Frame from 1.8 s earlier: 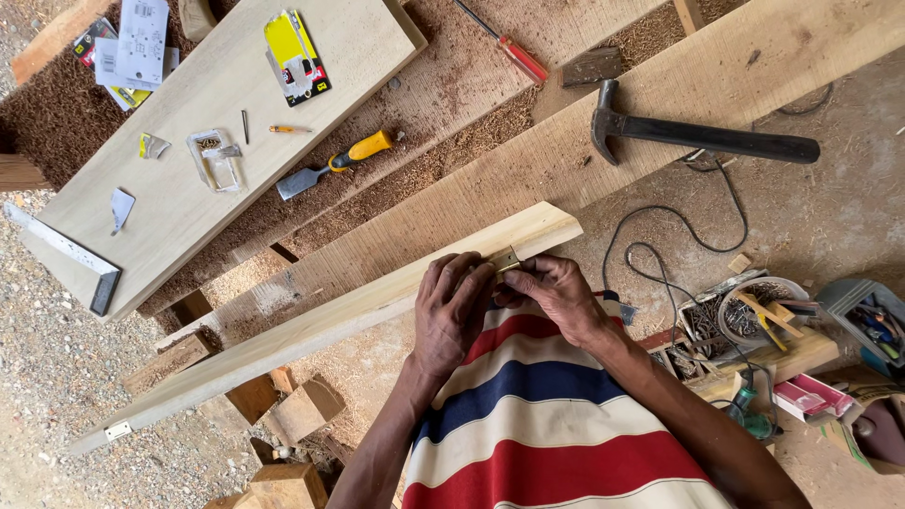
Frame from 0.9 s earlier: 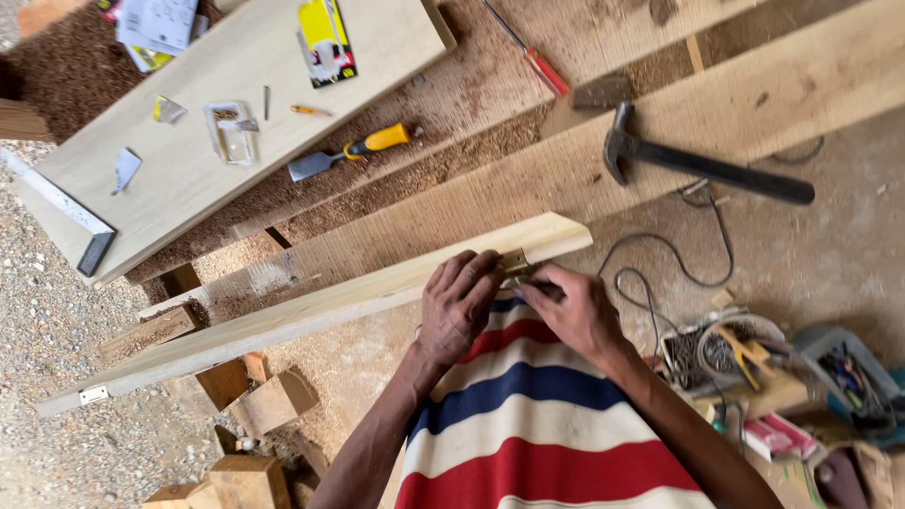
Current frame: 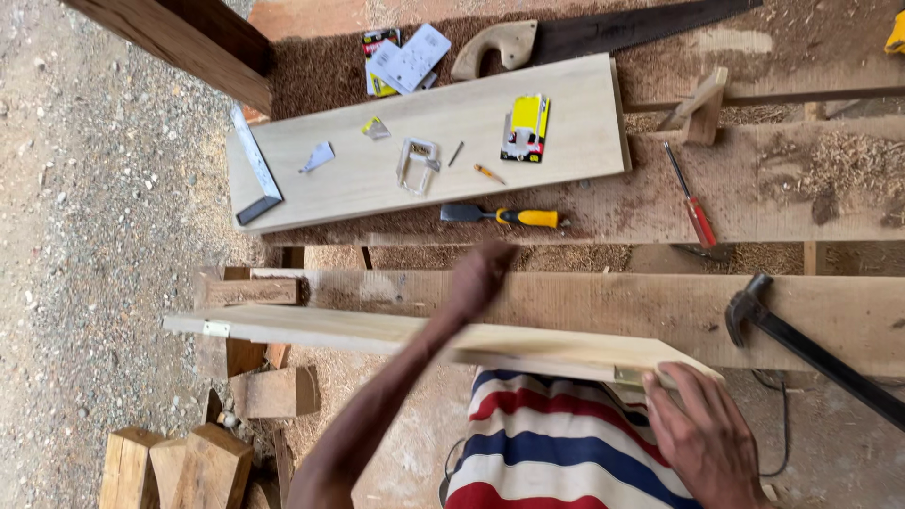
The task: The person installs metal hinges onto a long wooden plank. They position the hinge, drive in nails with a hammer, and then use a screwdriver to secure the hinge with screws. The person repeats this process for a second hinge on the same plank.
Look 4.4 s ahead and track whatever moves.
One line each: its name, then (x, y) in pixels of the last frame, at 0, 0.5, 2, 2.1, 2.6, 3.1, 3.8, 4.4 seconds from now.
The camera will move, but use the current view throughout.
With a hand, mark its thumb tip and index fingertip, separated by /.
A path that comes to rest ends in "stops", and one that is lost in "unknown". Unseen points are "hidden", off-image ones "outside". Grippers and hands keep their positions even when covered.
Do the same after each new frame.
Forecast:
long pale wooden plank: (438, 339) (448, 352) (444, 348) (447, 349) (457, 355) (463, 356) (421, 338) (402, 345)
brass hinge: (632, 376) (641, 397) hidden hidden hidden hidden hidden hidden
red-handled screwdriver: (690, 199) (690, 199) (690, 199) (690, 199) (690, 199) (690, 199) (690, 199) (689, 176)
left hand: (515, 252)/(518, 250) (415, 142)/(414, 148) (632, 384)/(634, 375) (631, 380)/(631, 372) (632, 383)/(636, 377) (627, 391)/(639, 381) (646, 390)/(664, 378) (658, 401)/(674, 392)
right hand: (657, 412)/(648, 374) (662, 427)/(660, 394) (647, 369)/(636, 373) (662, 360)/(634, 365) (627, 392)/(640, 367) (628, 394)/(643, 364) (520, 217)/(520, 205) (686, 210)/(707, 187)

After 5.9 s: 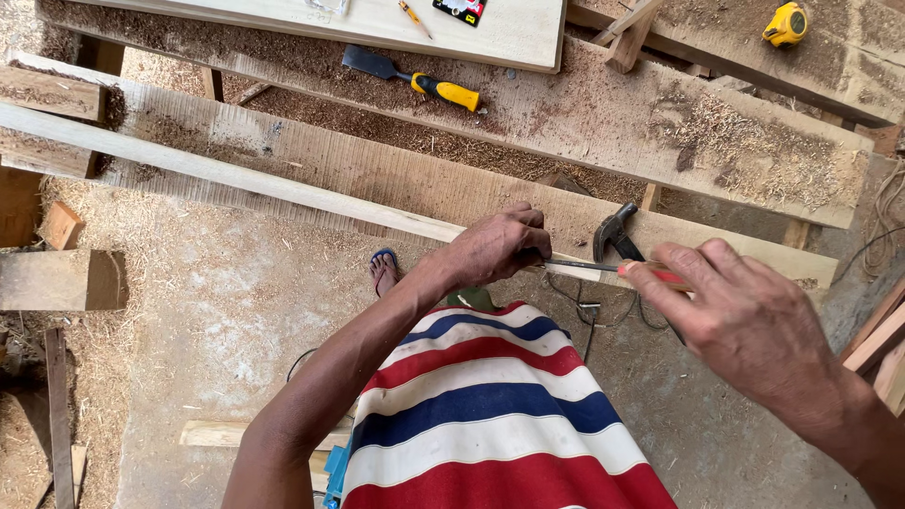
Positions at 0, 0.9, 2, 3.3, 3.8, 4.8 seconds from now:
long pale wooden plank: (283, 191) (291, 187) (296, 186) (305, 195) stops
red-handled screwdriver: (629, 270) (606, 270) (612, 268) (623, 280) (643, 286) (628, 289)
left hand: (541, 264)/(542, 259) (526, 272)/(528, 259) (533, 265)/(537, 254) (533, 271)/(545, 259) (529, 274)/(544, 264) (522, 283)/(535, 264)
right hand: (676, 295)/(631, 269) (653, 289)/(645, 266) (630, 272)/(639, 253) (646, 284)/(639, 257) (669, 296)/(668, 276) (637, 301)/(666, 307)

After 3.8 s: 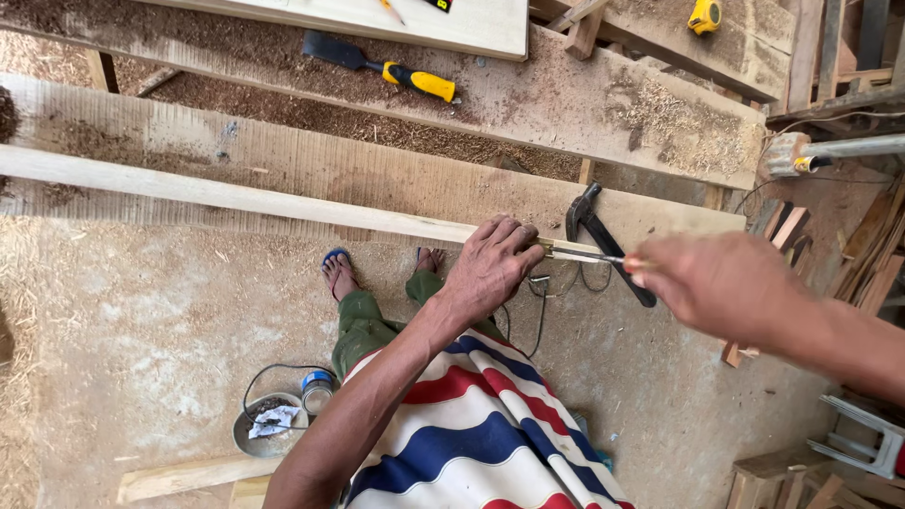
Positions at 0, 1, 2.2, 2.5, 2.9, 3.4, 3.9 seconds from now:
long pale wooden plank: (283, 205) (285, 206) (302, 219) (293, 217) (260, 210) (241, 198) (232, 193)
brass hinge: (544, 249) (541, 249) (521, 258) (523, 258) (519, 253) (519, 243) (509, 243)
red-handled screwdriver: (626, 262) (618, 265) (589, 274) (574, 266) hidden hidden hidden
left hand: (525, 263)/(537, 251) (521, 272)/(534, 252) (505, 288)/(484, 302) (503, 286)/(513, 253) (509, 265)/(505, 252) (524, 260)/(514, 242) (500, 252)/(508, 246)
right hand: (657, 268)/(650, 250) (633, 277)/(655, 279) (648, 288)/(620, 259) (624, 274)/(616, 258) (596, 239)/(596, 244) (575, 240)/(579, 230) (579, 232)/(586, 224)

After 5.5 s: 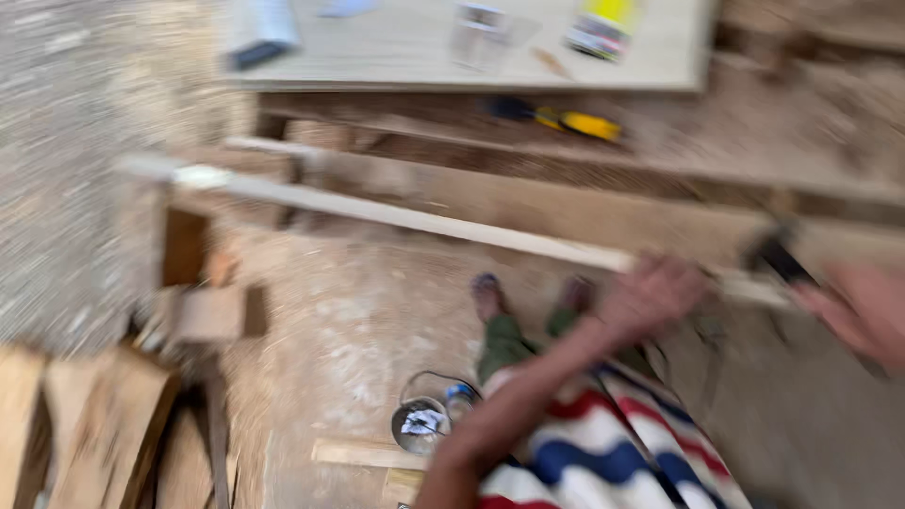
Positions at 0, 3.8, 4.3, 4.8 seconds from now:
long pale wooden plank: (452, 229) (325, 188) (336, 190) (445, 223)
left hand: (689, 298)/(703, 283) (507, 272)/(503, 227) (526, 265)/(528, 231) (553, 261)/(564, 249)

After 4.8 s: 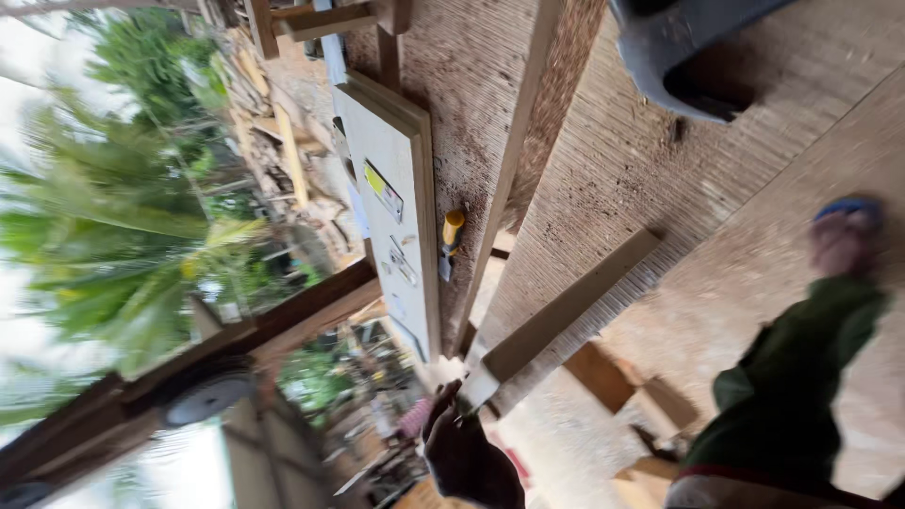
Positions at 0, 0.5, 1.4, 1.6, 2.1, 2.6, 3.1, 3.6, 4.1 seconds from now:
long pale wooden plank: (559, 318) (427, 442) (464, 409) (474, 404) (492, 397) (501, 393) (496, 394) (500, 387) (485, 396)
brass hinge: hidden (498, 377) (517, 367) (521, 365) (514, 368) hidden hidden hidden hidden
red-handled screwdriver: hidden hidden (491, 479) (458, 473) (378, 468) (454, 473) (457, 422) (516, 391) (400, 457)
left hand: (476, 408)/(456, 407) (528, 405)/(481, 388) (529, 382)/(511, 355) (533, 380)/(515, 354) (518, 375)/(518, 360) (542, 373)/(527, 333) (550, 376)/(523, 350) (541, 372)/(521, 351) (553, 351)/(539, 326)

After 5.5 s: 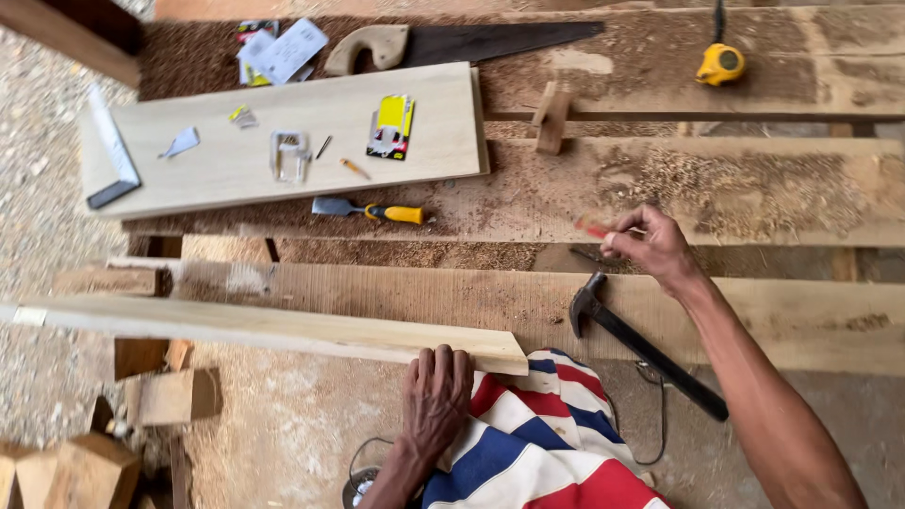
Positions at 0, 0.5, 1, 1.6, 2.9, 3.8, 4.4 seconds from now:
long pale wooden plank: (269, 327) (281, 331) (259, 331) (243, 335) (250, 328) (250, 328) (266, 335)
red-handled screwdriver: (600, 233) (595, 199) stops
black claw hammer: (639, 344) (639, 344) (639, 344) (639, 344) (606, 324) (632, 338) (585, 326)
left hand: (462, 367)/(457, 365) (467, 343)/(457, 365) (470, 352)/(458, 353) (454, 350)/(444, 351) (354, 177)/(352, 184) (292, 187)/(293, 182) (462, 365)/(460, 355)
right hand: (609, 237)/(615, 230) (546, 262)/(550, 241) (467, 365)/(473, 338) (460, 367)/(459, 346) (600, 338)/(611, 308) (626, 347)/(630, 332) (567, 337)/(549, 311)

